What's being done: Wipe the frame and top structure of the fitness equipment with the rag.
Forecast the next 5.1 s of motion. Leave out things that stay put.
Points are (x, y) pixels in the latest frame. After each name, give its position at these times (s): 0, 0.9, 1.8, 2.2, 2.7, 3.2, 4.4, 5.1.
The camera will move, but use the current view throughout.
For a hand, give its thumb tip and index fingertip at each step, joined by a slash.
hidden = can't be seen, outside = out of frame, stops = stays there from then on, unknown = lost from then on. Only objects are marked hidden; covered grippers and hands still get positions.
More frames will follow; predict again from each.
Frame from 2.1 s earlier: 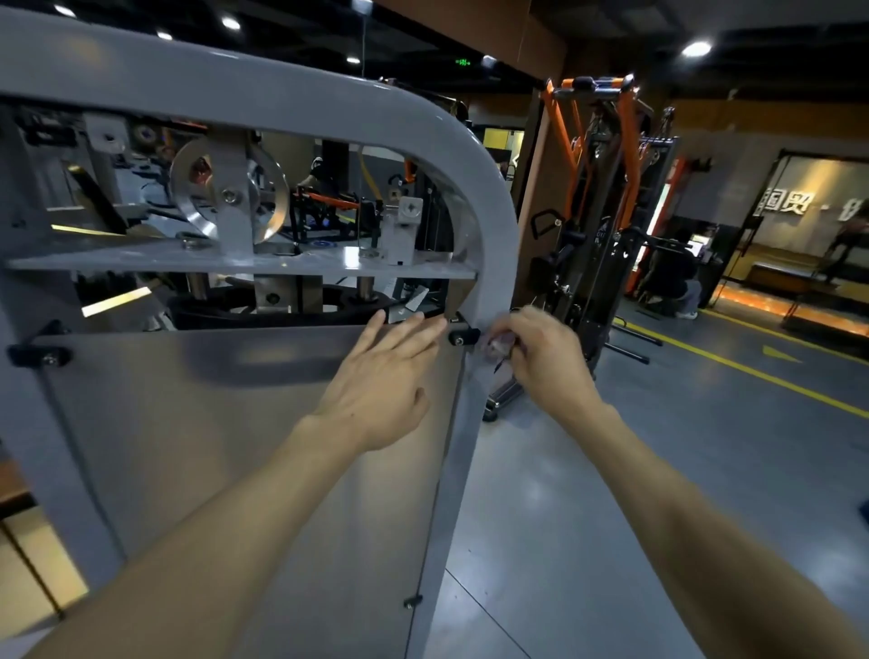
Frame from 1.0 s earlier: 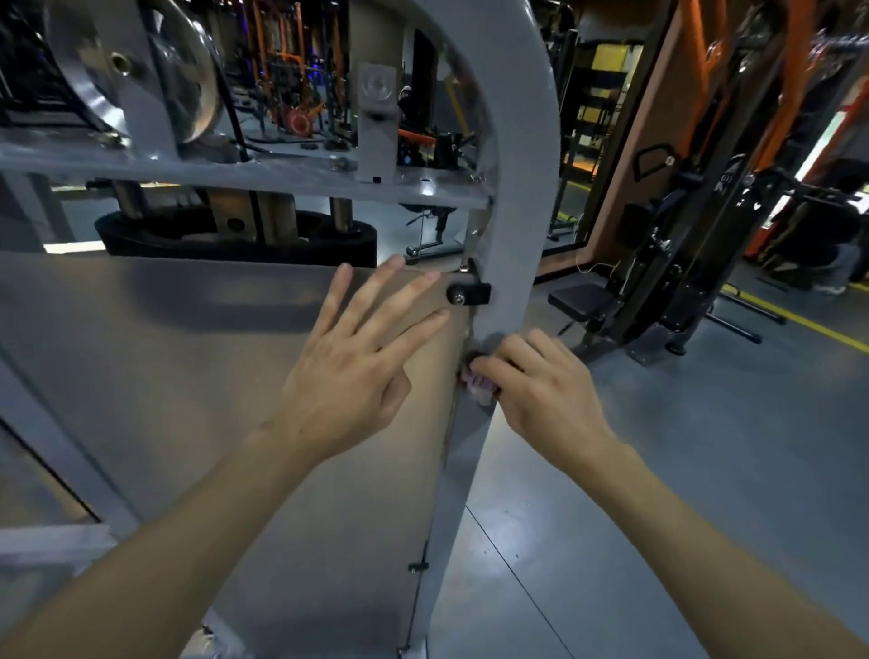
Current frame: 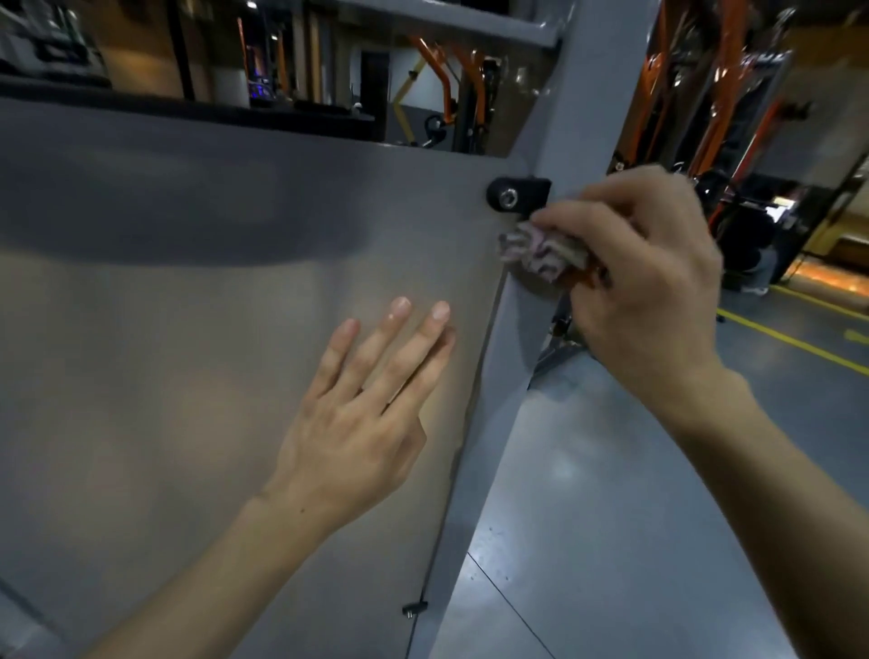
purple cleaning rag: (540, 253) (518, 321) (465, 487) (467, 467) (455, 528) (461, 535) (450, 553) (444, 587)
left hand: (391, 387)/(436, 318) (423, 441)/(436, 389) (412, 480)/(415, 432) (399, 480)/(406, 443) (402, 483)/(405, 442) (401, 481)/(405, 443) (411, 509)/(411, 477) (409, 542)/(413, 515)
right hand: (566, 230)/(561, 209) (522, 319)/(540, 289) (469, 490)/(470, 468) (462, 472)/(468, 454) (461, 533)/(456, 506) (462, 543)/(461, 512) (461, 565)/(461, 522) (458, 580)/(452, 576)

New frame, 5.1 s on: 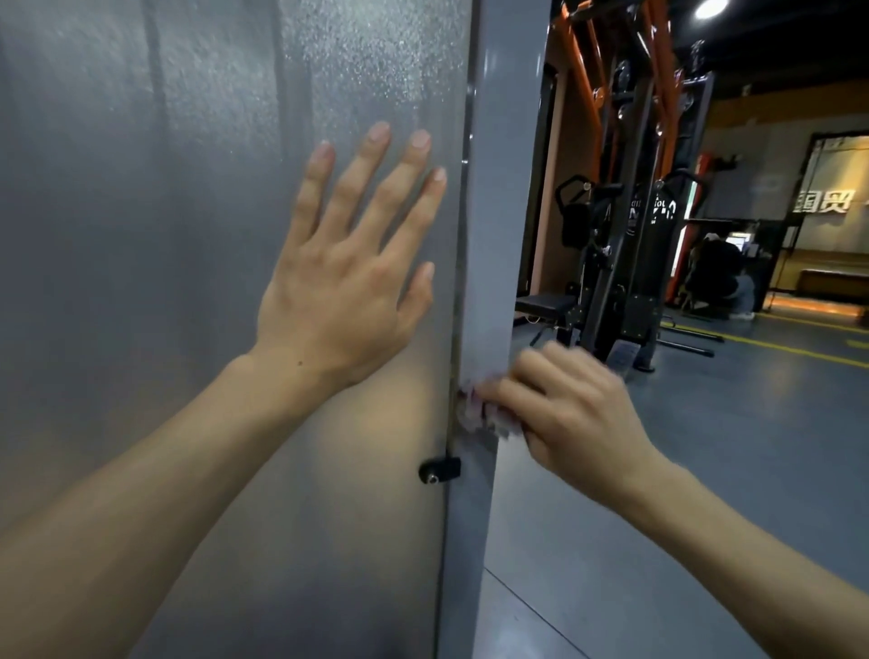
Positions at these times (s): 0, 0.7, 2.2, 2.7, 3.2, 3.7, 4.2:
purple cleaning rag: (486, 412) (483, 480) (462, 517) (463, 552) (461, 604) (464, 634) (466, 608)
left hand: (419, 252)/(419, 159) (413, 378)/(423, 299) (385, 512)/(410, 452) (377, 555)/(405, 493) (376, 598)/(407, 530) (373, 644)/(404, 568) (379, 657)/(407, 579)
right hand: (507, 395)/(495, 387) (513, 472)/(496, 463) (496, 487)/(477, 489) (492, 547)/(467, 528) (489, 594)/(465, 581) (491, 632)/(470, 613) (489, 608)/(476, 593)

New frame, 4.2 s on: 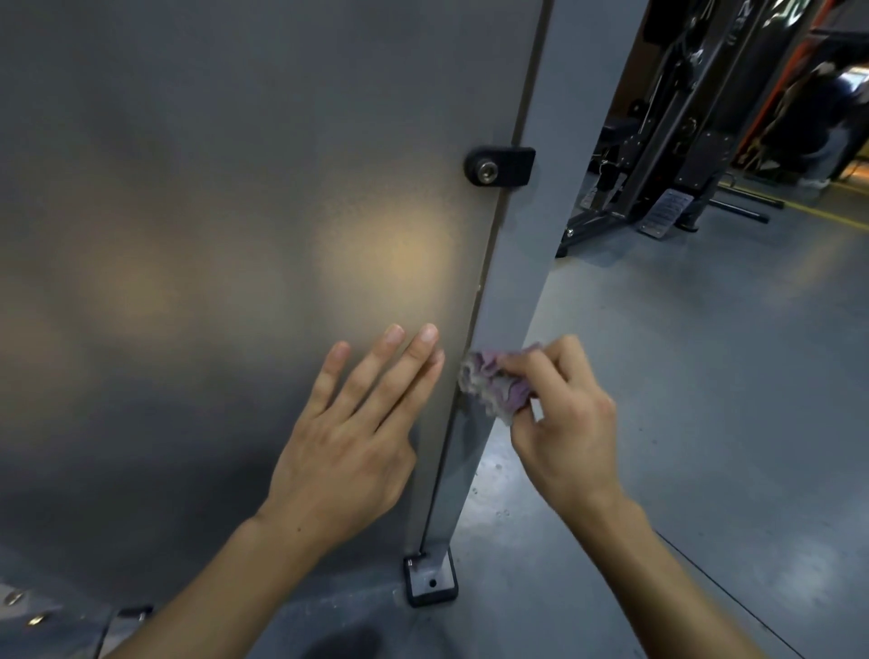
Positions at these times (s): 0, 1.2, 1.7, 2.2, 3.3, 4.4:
purple cleaning rag: (494, 383) (488, 395) (465, 450) (457, 453) (452, 490) (469, 475)
left hand: (388, 419)/(426, 340) (380, 485)/(412, 406) (378, 500)/(408, 422) (385, 504)/(410, 430) (387, 504)/(412, 428) (387, 518)/(413, 446)
right hand: (521, 387)/(511, 367) (510, 411)/(500, 389) (489, 464)/(476, 445) (485, 467)/(463, 441) (477, 507)/(461, 483) (483, 490)/(475, 479)

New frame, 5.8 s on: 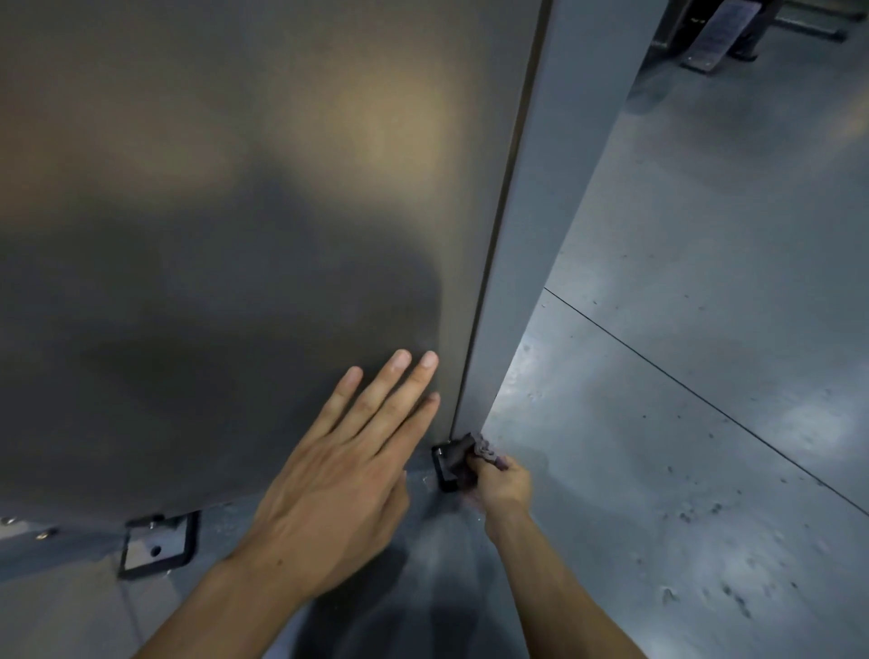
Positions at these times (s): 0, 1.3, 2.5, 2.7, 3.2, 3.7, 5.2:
purple cleaning rag: (478, 452) (475, 462) (465, 460) (490, 442) (464, 466) (447, 472) (502, 410)
left hand: (390, 470)/(428, 389) (368, 524)/(387, 449) (390, 509)/(407, 428) (400, 504)/(418, 416) (408, 496)/(422, 414) (384, 502)/(391, 416) (346, 457)/(362, 409)
right hand: (465, 466)/(470, 463) (469, 464)/(471, 475) (463, 470)/(468, 469) (492, 448)/(487, 441) (461, 474)/(463, 472) (443, 475)/(448, 489) (522, 423)/(516, 408)

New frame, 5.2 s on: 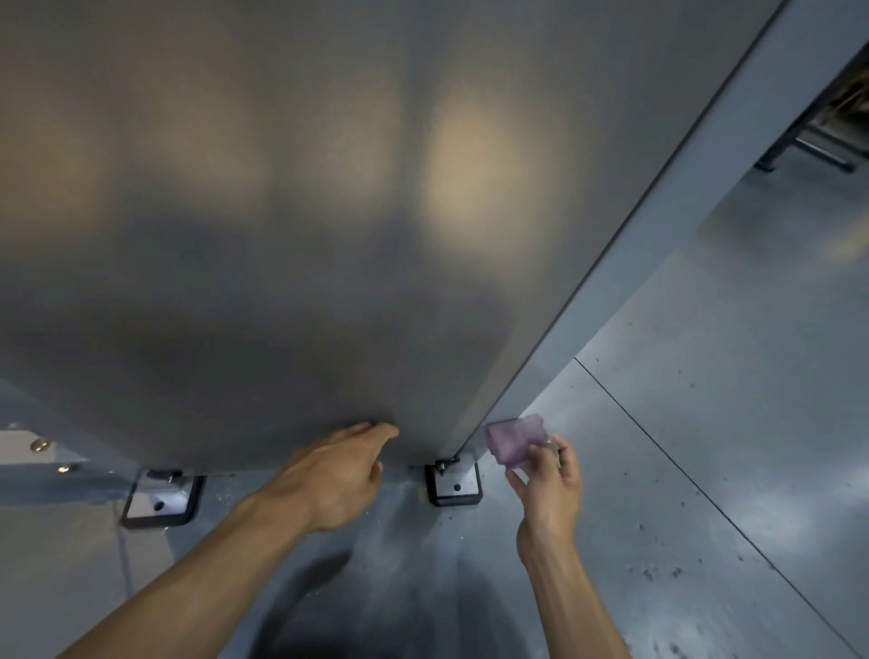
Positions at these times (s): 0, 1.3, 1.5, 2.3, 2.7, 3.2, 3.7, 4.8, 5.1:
purple cleaning rag: (516, 439) (562, 372) (620, 306) hidden hidden hidden hidden hidden hidden
left hand: (379, 451)/(397, 413) (433, 427)/(474, 384) (464, 375)/(525, 308) unknown
right hand: (532, 454)/(530, 439) (576, 377)/(582, 371) (640, 314)/(654, 296) unknown

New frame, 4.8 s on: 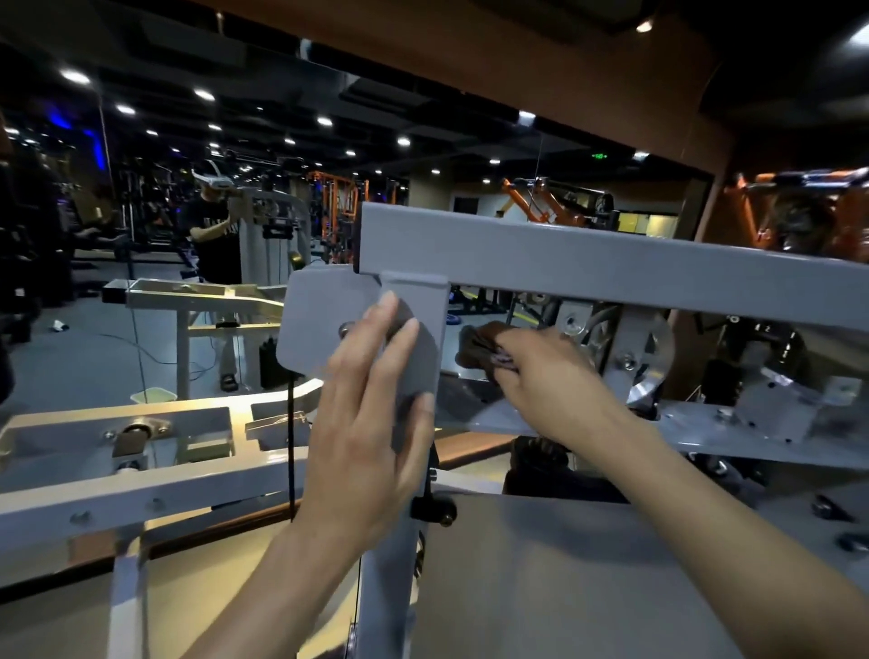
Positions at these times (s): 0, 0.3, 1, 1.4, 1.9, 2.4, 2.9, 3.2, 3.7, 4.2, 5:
purple cleaning rag: (483, 352) (475, 362) (460, 372) (459, 376) (457, 387) (453, 404) (471, 417) (439, 414) (476, 421) (502, 423) (485, 410)
left hand: (420, 388)/(405, 317) (419, 399)/(412, 333) (420, 399)/(413, 336) (420, 398)/(413, 336) (421, 400)/(414, 336) (422, 399)/(414, 336) (420, 401)/(413, 339) (419, 401)/(413, 340) (418, 407)/(414, 344) stops
right hand: (505, 367)/(505, 374) (488, 368)/(476, 377) (477, 375)/(488, 391) (479, 381)/(496, 397) (477, 393)/(498, 410) (465, 420)/(472, 439) (494, 437)/(488, 405) (456, 439)/(450, 396) (493, 444)/(484, 401) (517, 451)/(503, 403) (500, 422)/(516, 434)

